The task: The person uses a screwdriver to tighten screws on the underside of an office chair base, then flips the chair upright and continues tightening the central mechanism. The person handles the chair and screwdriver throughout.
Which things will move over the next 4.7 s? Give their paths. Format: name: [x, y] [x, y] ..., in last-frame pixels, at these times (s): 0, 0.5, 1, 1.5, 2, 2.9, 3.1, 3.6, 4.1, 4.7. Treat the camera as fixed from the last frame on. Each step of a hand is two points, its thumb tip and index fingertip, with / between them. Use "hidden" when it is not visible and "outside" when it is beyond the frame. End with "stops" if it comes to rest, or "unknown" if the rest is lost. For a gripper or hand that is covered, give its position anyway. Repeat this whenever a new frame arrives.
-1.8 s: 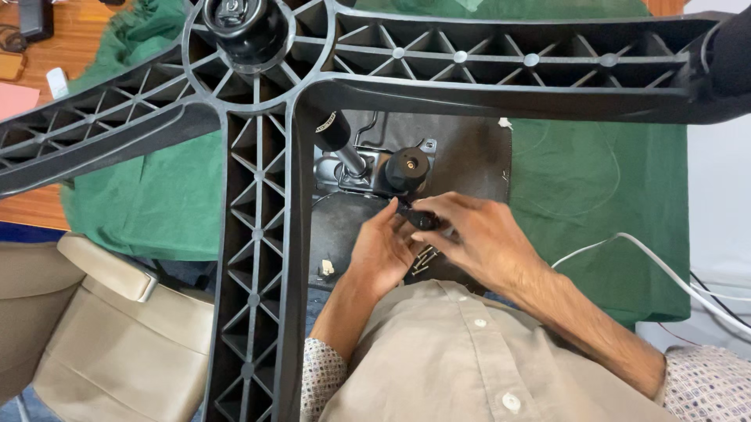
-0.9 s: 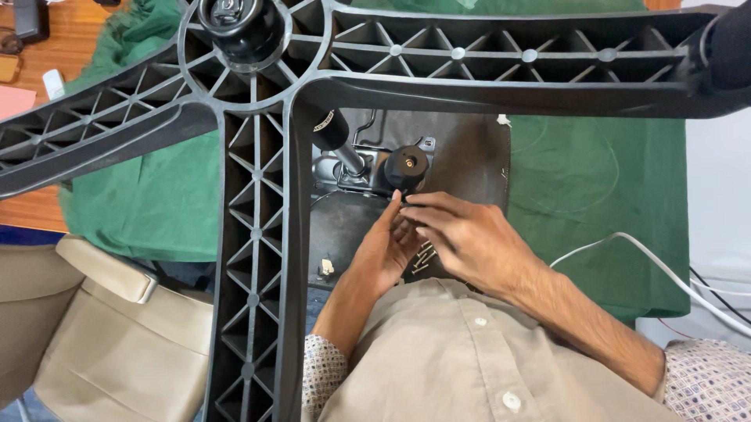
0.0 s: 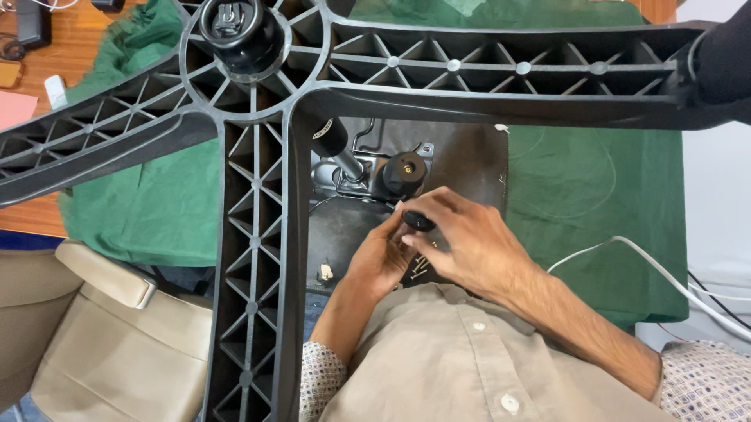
black-handled screwdriver: [413, 218] [413, 218] [416, 217] [422, 216] [422, 219] [420, 227] [420, 234] [417, 225] stops
left hand: [399, 198]/[418, 203] [397, 202]/[414, 209] [400, 201]/[417, 207] [403, 207]/[415, 212] [404, 210]/[415, 209] [399, 216]/[413, 213] [403, 205]/[413, 215] [403, 202]/[412, 215] [407, 202]/[417, 214] [398, 201]/[418, 213]
right hand: [412, 243]/[412, 211] [416, 245]/[414, 207] [412, 244]/[414, 207] [422, 235]/[428, 208] [416, 239]/[427, 208] [420, 248]/[430, 220] [422, 257]/[410, 231] [416, 257]/[412, 230] [422, 253]/[429, 215] [413, 251]/[414, 212]

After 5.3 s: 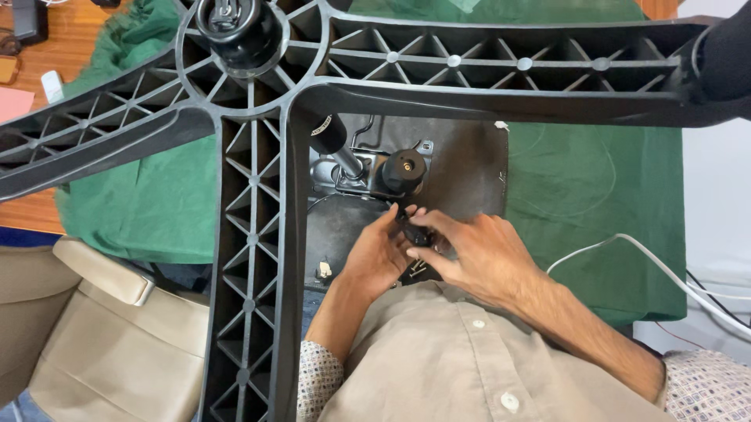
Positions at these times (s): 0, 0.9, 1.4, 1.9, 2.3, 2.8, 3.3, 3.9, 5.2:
black-handled screwdriver: [413, 230] [417, 221] [420, 218] [413, 219] [412, 223] [410, 226] [408, 218] [412, 224] [388, 252]
left hand: [392, 207]/[412, 210] [399, 204]/[410, 216] [400, 205]/[415, 211] [400, 201]/[413, 210] [391, 215]/[409, 212] [393, 209]/[417, 206] [389, 208]/[409, 202] [393, 207]/[415, 211] [388, 232]/[381, 233]
right hand: [414, 253]/[420, 219] [412, 247]/[437, 219] [416, 244]/[433, 211] [409, 243]/[424, 204] [408, 241]/[429, 212] [404, 246]/[428, 212] [409, 238]/[427, 205] [407, 248]/[437, 225] [385, 276]/[399, 275]

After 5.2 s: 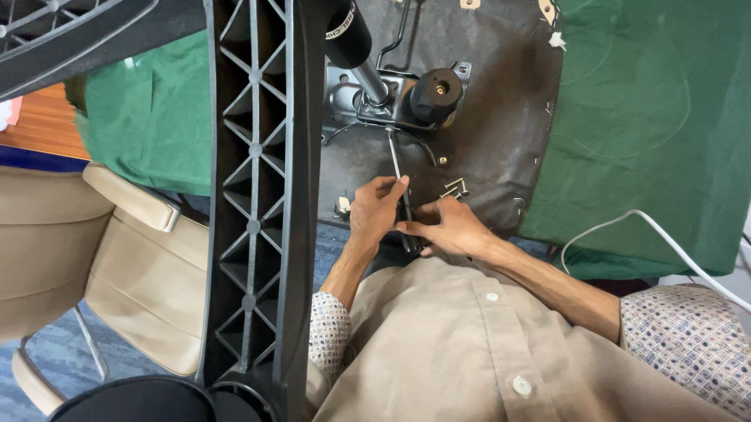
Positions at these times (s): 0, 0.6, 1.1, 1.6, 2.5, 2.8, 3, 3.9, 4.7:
black-handled screwdriver: [404, 202] [399, 202] [394, 203] [396, 196] [408, 192] [411, 176] [412, 165] [405, 170] [431, 166]
left hand: [404, 179]/[396, 181] [406, 177]/[391, 177] [391, 177]/[408, 175] [399, 167]/[414, 169] [407, 175]/[415, 175] [422, 167]/[417, 180] [403, 155]/[423, 154] [397, 159]/[410, 156] [341, 145]/[332, 144]
right hand: [399, 226]/[415, 227] [394, 224]/[404, 217] [398, 213]/[387, 216] [402, 211]/[397, 214] [423, 196]/[406, 198] [404, 203]/[412, 206] [427, 169]/[415, 187] [428, 173]/[412, 197] [439, 177]/[437, 192]

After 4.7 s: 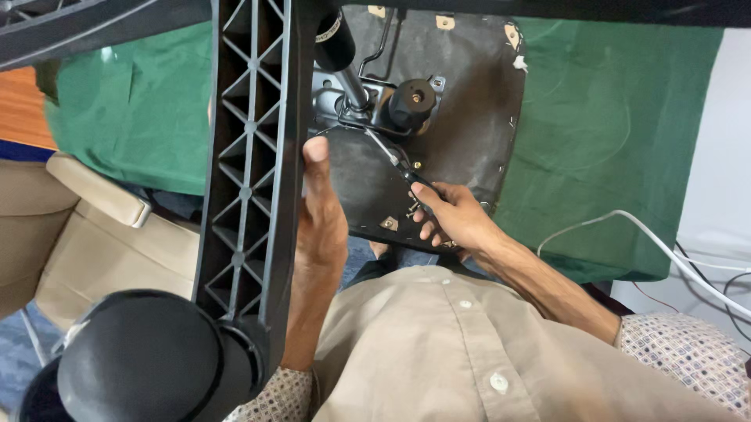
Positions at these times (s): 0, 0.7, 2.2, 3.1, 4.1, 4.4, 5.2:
black-handled screwdriver: [410, 176] [402, 163] [400, 179] [400, 178] stops
black star-shaped chair base with casters: [253, 64] outside outside stops
left hand: [326, 146]/[316, 146] [273, 135]/[277, 124] [386, 131]/[387, 124] [387, 128]/[389, 123] [401, 159]/[409, 153] [408, 161]/[402, 159] [393, 157]/[405, 155]
right hand: [417, 186]/[415, 201] [411, 172]/[403, 193] [400, 195]/[401, 202] [393, 201]/[400, 200] [409, 183]/[399, 187] [389, 202]/[393, 197] [405, 181]/[390, 194]

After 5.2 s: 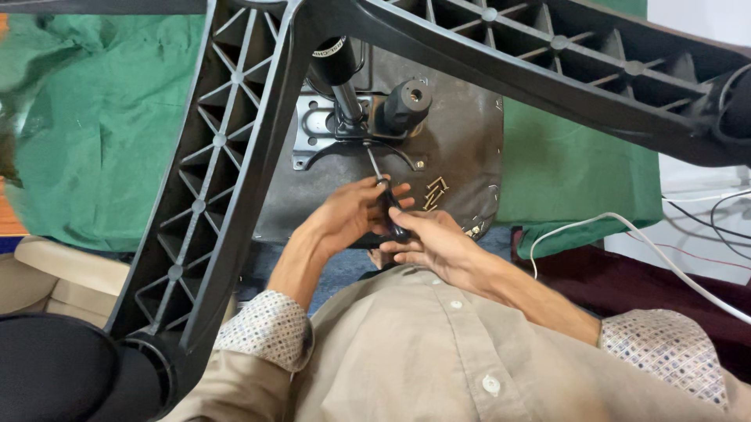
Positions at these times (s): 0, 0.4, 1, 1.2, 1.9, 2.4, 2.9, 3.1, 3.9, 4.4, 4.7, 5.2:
left hand: [381, 184]/[393, 180] [391, 191]/[388, 191] [398, 187]/[389, 189] [383, 186]/[395, 180] [389, 185]/[392, 176] [386, 181]/[392, 175] [379, 180]/[391, 174] [395, 181]/[387, 180] [384, 180]/[398, 184] [384, 183]/[397, 184] [395, 184]/[397, 188] [388, 177]/[396, 183]
right hand: [395, 208]/[381, 221] [386, 223]/[398, 225] [392, 221]/[398, 229] [402, 212]/[391, 223] [405, 209]/[386, 222] [407, 205]/[389, 217] [405, 210]/[391, 219] [396, 209]/[385, 215] [403, 210]/[392, 217] [399, 214]/[396, 218] [404, 205]/[392, 215] [407, 201]/[389, 213]

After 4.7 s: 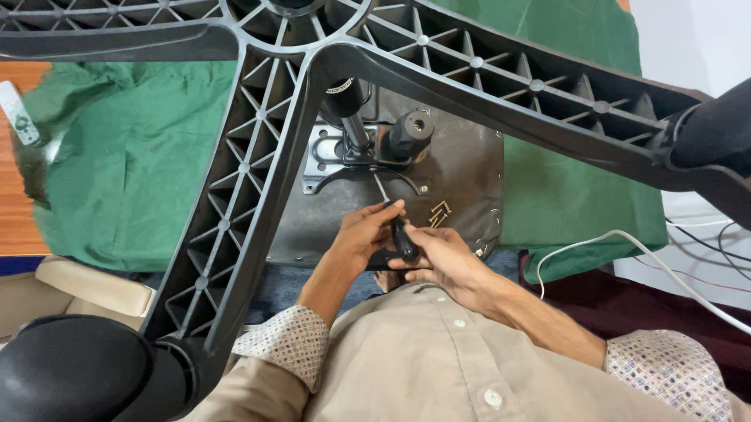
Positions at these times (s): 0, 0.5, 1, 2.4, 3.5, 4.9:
black-handled screwdriver: [394, 218] [395, 217] [398, 215] [396, 206] [403, 204] [398, 213]
left hand: [399, 206]/[401, 210] [393, 200]/[400, 206] [391, 203]/[401, 198] [402, 201]/[392, 202] [399, 189]/[401, 198] [392, 198]/[399, 202]
right hand: [407, 227]/[396, 236] [410, 223]/[394, 234] [418, 223]/[400, 230] [407, 230]/[419, 220] [403, 220]/[403, 212] [405, 231]/[410, 224]

